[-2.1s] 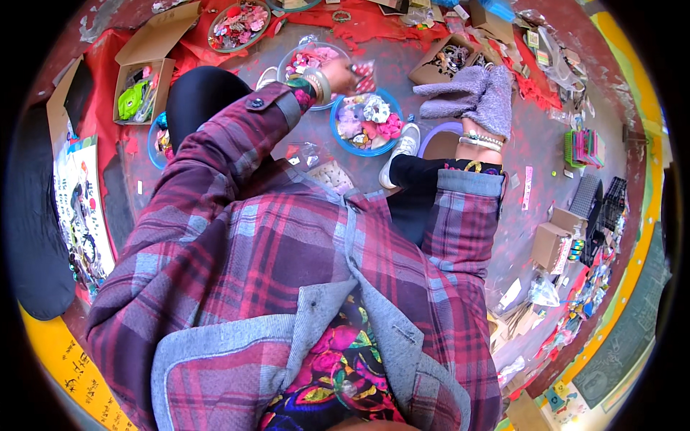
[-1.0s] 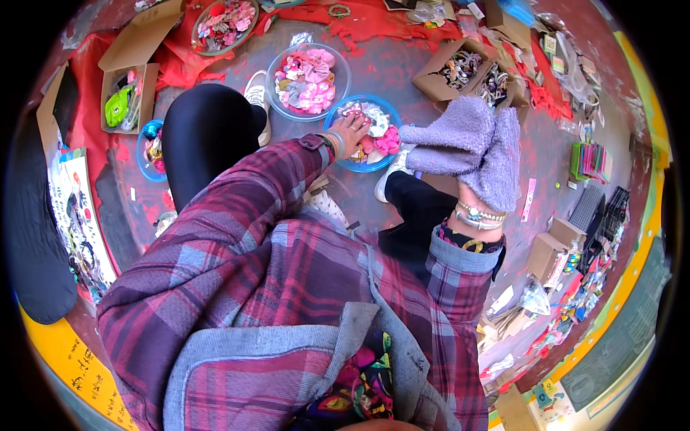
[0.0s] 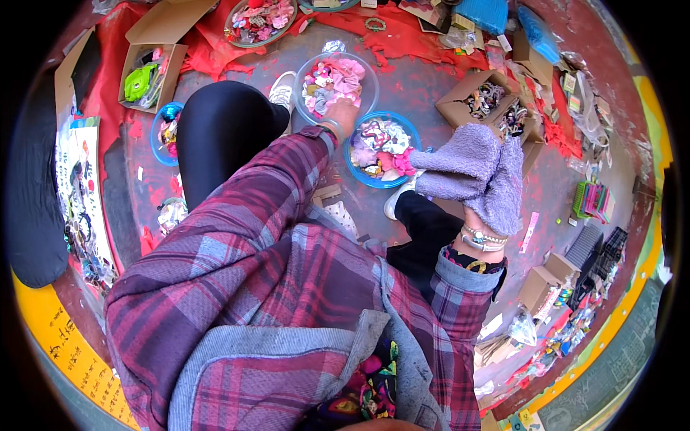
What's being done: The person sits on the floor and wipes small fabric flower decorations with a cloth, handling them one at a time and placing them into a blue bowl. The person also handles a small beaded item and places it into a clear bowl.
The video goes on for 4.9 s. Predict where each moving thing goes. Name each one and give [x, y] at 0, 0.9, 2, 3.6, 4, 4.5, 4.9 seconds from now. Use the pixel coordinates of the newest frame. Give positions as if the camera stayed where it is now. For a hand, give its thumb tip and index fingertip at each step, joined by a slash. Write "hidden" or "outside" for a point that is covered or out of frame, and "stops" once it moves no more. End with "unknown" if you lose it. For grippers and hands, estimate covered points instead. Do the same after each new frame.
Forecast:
purple cloth: [480, 172] [489, 172] [505, 145] [520, 185] [520, 191] [513, 180] [522, 187]
pink fabric flower: [343, 99] [387, 63] [466, 117] [392, 172] [380, 166] [376, 165] [379, 169]
left hand: [350, 118]/[351, 115] [359, 56]/[386, 50] [434, 133]/[451, 101] [377, 178]/[385, 177] [365, 174]/[376, 173] [373, 176]/[380, 172] [403, 159]/[399, 157]
right hand: [516, 154]/[497, 136] [518, 139]/[507, 142] [487, 133]/[512, 115] [520, 171]/[533, 155] [535, 174]/[528, 167] [513, 167]/[520, 152] [555, 182]/[545, 156]

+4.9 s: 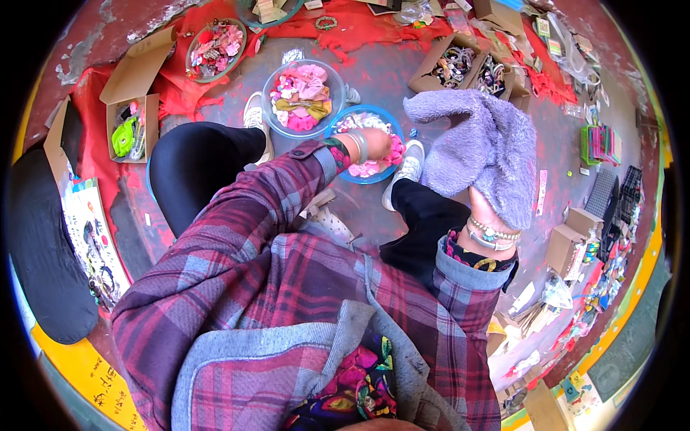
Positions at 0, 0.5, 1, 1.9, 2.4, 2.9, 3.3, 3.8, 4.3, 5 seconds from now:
purple cloth: [485, 149] [486, 141] [490, 155] [399, 124] [431, 126] [408, 124] [446, 134] [446, 131] [437, 130] [466, 144]
grey satin scrunchie: [351, 96] [353, 93] [369, 52] [364, 74] [357, 101] [346, 104] [429, 131] [387, 131] [377, 148] [345, 129]
left hand: [382, 148]/[378, 146] [352, 121]/[349, 109] [350, 35]/[360, 38] [384, 92]/[404, 85] [340, 67]/[365, 51] [354, 57]/[414, 90] [394, 105]/[399, 96] [379, 87]/[386, 76] [380, 90]/[393, 82] [335, 116]/[338, 113]
right hand: [526, 132]/[502, 104] [538, 154]/[510, 111] [511, 125]/[488, 113] [381, 103]/[379, 81] [428, 82]/[414, 82] [385, 89]/[378, 74] [455, 81]/[442, 85] [410, 109]/[421, 85] [402, 106]/[398, 82] [482, 105]/[467, 95]

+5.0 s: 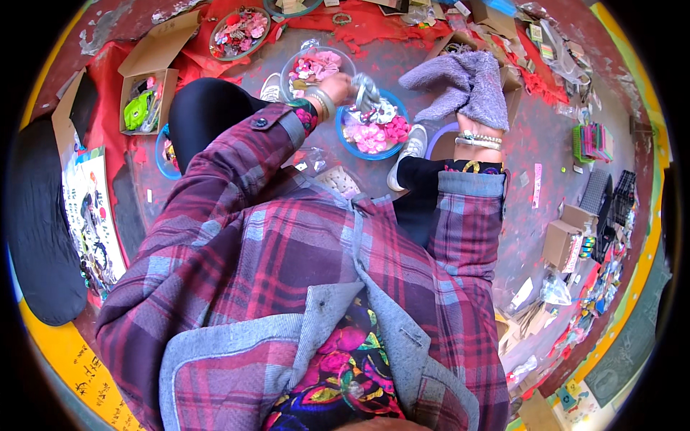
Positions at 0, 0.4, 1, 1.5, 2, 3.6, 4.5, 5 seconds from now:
purple cloth: [469, 88] [462, 87] [454, 88] [449, 85] [451, 86] [458, 78] [447, 70] [427, 75]
grey satin scrunchie: [365, 93] [358, 119] [351, 119] stops
pale pink satin scrunchie: hidden hidden [328, 67] [328, 67] [336, 67] [445, 55] [394, 39] [394, 77]
left hand: [354, 90]/[356, 88] [343, 121]/[342, 114] [348, 145]/[351, 136] [341, 95]/[341, 84] [335, 76]/[335, 68] [383, 33]/[402, 42] [388, 30]/[395, 34] [408, 76]/[418, 77]
right hand: [478, 58]/[467, 51] [478, 64]/[468, 56] [468, 61]/[455, 55] [465, 61]/[452, 54] [461, 60]/[448, 54] [443, 50]/[443, 46] [413, 57]/[418, 43] [400, 69]/[395, 47]

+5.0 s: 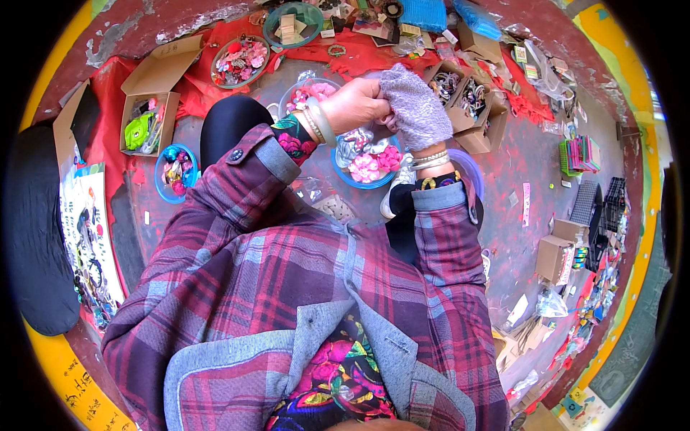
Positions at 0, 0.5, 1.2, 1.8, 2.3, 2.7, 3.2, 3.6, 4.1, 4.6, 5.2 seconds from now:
purple cloth: [415, 106] [442, 101] [476, 125] [474, 129] [476, 130] [476, 125] [472, 122] [473, 124] [470, 122] [464, 125] [447, 98]
pale pink satin scrunchie: [386, 111] [401, 99] [369, 154] [360, 141] stops
left hand: [398, 108]/[407, 108] [393, 99]/[405, 98] [362, 153]/[363, 145] [359, 143]/[355, 133] [385, 165]/[392, 158] [389, 158]/[394, 150] [386, 158]/[394, 143] [382, 155]/[388, 138] [370, 163]/[372, 146] [370, 158]/[373, 141] [330, 105]/[326, 86]
right hand: [390, 101]/[385, 80] [438, 77]/[422, 73] [501, 107]/[489, 100] [501, 112]/[488, 98] [508, 120]/[498, 104] [508, 118]/[499, 99] [505, 114]/[494, 98] [505, 113]/[494, 97] [500, 108]/[489, 94] [500, 117]/[487, 99] [487, 86]/[464, 67]

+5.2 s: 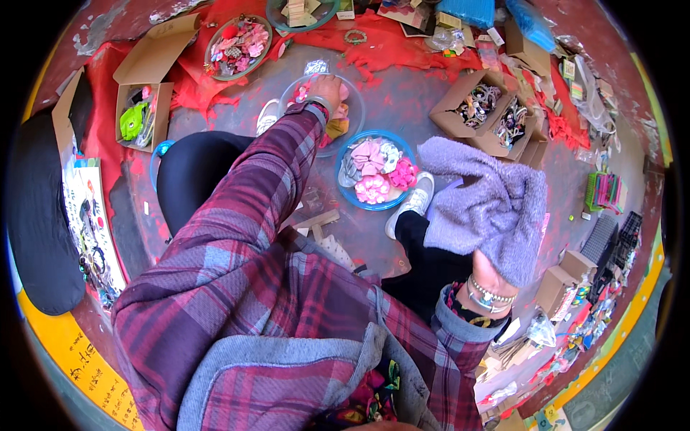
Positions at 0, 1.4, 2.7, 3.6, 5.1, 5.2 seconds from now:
purple cloth: [487, 205] [500, 210] [485, 176] [458, 180] [496, 208] [498, 209]
pink fabric flower: [336, 89] [425, 178] [433, 131] [448, 159] [384, 149] [385, 150]
left hand: [341, 104]/[338, 81] [412, 137]/[420, 125] [388, 90]/[413, 84] [417, 127]/[429, 109] [379, 165]/[388, 151] [377, 167]/[386, 151]
right hand: [550, 199]/[531, 167] [506, 194]/[509, 155] [504, 158]/[497, 127] [484, 132]/[459, 116] [532, 203]/[525, 176] [531, 202]/[523, 174]

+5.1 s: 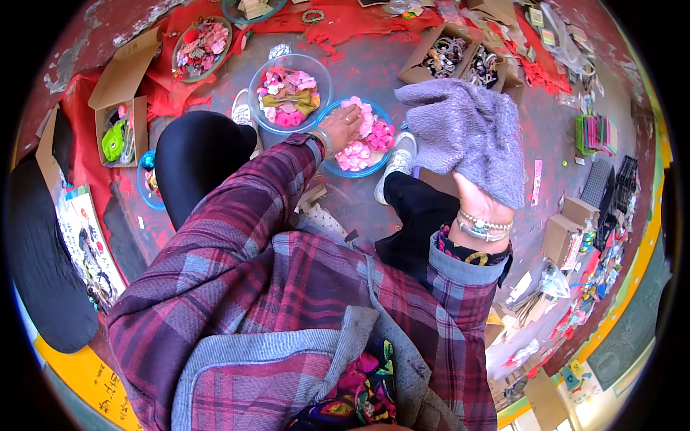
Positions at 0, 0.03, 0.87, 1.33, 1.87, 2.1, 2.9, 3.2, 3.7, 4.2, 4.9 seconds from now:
purple cloth: [469, 135] [471, 135] [436, 124] [423, 118] [446, 128] [465, 128] [457, 106] [445, 111] [439, 101] [493, 138] [472, 122]
small pink scrunchie: [301, 81] [301, 81] [301, 81] [305, 82] [315, 55] [359, 46] [446, 91] [437, 100] [372, 85] [363, 144] [372, 159]
left hand: [357, 133]/[364, 118] [356, 135]/[363, 118] [361, 129]/[359, 122] [320, 97]/[316, 88] [295, 45]/[305, 43] [333, 33]/[343, 23] [381, 119]/[402, 107] [370, 100]/[388, 91] [371, 84]/[380, 68] [359, 143]/[358, 134] [362, 177]/[376, 170]
right hand: [507, 124]/[490, 96] [506, 124]/[489, 95] [492, 106]/[458, 74] [479, 92]/[439, 67] [470, 92]/[448, 88] [497, 102]/[478, 84] [460, 63]/[451, 59] [465, 60]/[448, 63] [392, 82]/[396, 81] [498, 113]/[473, 101] [513, 103]/[489, 84]

